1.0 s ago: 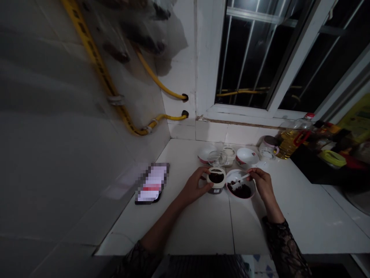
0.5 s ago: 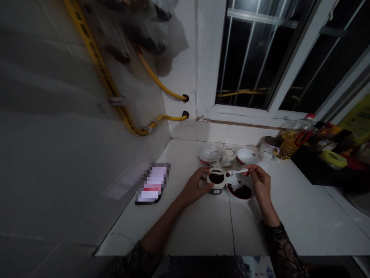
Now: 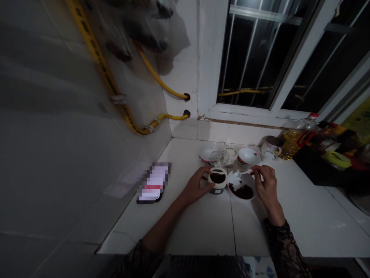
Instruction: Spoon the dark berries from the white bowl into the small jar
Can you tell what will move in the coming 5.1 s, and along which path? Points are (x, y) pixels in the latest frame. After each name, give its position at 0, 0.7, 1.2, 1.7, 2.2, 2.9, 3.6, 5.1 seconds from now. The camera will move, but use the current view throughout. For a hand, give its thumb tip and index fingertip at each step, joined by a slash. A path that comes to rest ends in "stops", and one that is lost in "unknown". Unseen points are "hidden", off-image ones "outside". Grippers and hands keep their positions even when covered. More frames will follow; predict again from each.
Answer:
small white plastic spoon: (243, 173) (240, 182) (243, 180) (243, 180) (241, 174) (245, 174) (244, 182) (228, 176)
right hand: (255, 171)/(250, 170) (248, 173)/(245, 175) (252, 172)/(249, 173) (251, 171)/(249, 173) (250, 169)/(248, 170) (258, 173)/(252, 171) (252, 174)/(248, 176) (241, 179)/(232, 178)

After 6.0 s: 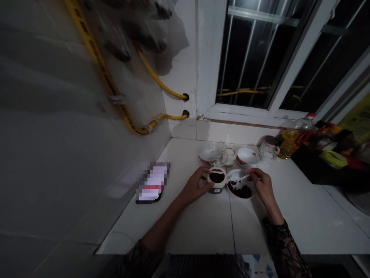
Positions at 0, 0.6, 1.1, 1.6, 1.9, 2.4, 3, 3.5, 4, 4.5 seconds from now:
small white plastic spoon: (241, 180) (242, 179) (241, 175) (236, 173) (240, 177) (241, 180) (242, 179) (240, 174) (238, 173) (237, 182)
right hand: (250, 171)/(247, 173) (250, 171)/(247, 173) (251, 168)/(248, 170) (250, 175)/(242, 173) (248, 174)/(243, 173) (250, 172)/(246, 173) (250, 171)/(248, 173) (251, 168)/(248, 169) (251, 173)/(244, 172) (244, 175)/(240, 177)

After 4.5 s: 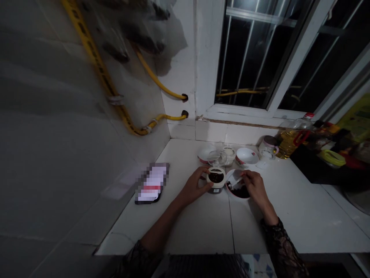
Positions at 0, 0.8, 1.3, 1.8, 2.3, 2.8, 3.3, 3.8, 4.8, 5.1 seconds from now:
small white plastic spoon: (236, 182) (240, 179) (241, 179) (241, 179) (241, 179) (242, 178) (228, 174) (239, 177) (242, 179) (242, 178)
right hand: (243, 175)/(239, 177) (249, 171)/(247, 173) (249, 171)/(246, 173) (250, 172)/(246, 173) (250, 171)/(247, 172) (250, 171)/(248, 172) (239, 175)/(233, 174) (247, 174)/(242, 172) (250, 171)/(248, 172) (250, 169)/(249, 171)

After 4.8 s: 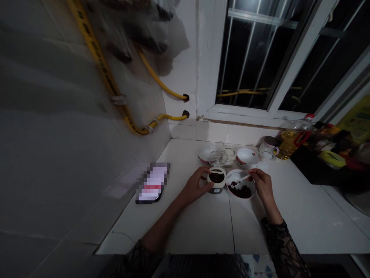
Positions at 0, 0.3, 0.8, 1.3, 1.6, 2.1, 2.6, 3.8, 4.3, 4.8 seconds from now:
small white plastic spoon: (242, 179) (243, 178) (227, 176) (251, 174) (243, 182) (243, 178) (240, 180) (236, 183) (241, 180) (241, 180)
right hand: (250, 172)/(248, 173) (251, 169)/(249, 171) (240, 179)/(231, 178) (258, 171)/(254, 169) (249, 178)/(243, 178) (251, 173)/(246, 173) (250, 172)/(246, 175) (243, 176)/(239, 177) (249, 172)/(247, 174) (250, 172)/(248, 174)

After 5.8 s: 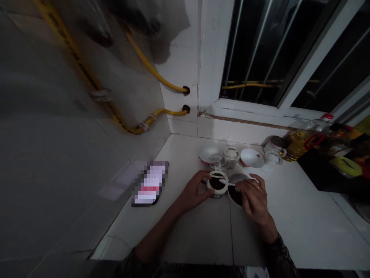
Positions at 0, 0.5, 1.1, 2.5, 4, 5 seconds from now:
small white plastic spoon: (227, 183) (241, 186) (245, 185) (244, 181) (245, 185) (246, 186)
right hand: (243, 191)/(233, 189) (249, 182)/(244, 181) (254, 178)/(253, 180) (257, 180)/(252, 179) (254, 178)/(252, 179) (255, 181)/(250, 182)

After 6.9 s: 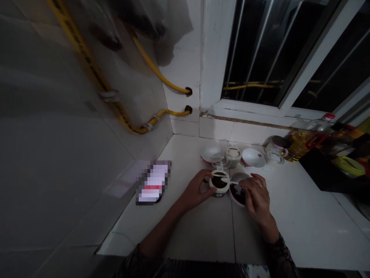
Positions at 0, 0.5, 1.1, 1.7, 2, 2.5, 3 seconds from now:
small white plastic spoon: (230, 181) (244, 183) (246, 186) (247, 185) (247, 184) (227, 181) (244, 182)
right hand: (247, 187)/(241, 186) (253, 181)/(248, 180) (254, 178)/(253, 181) (257, 178)/(255, 179) (257, 178)/(256, 179) (242, 188)/(234, 186) (252, 180)/(248, 179)

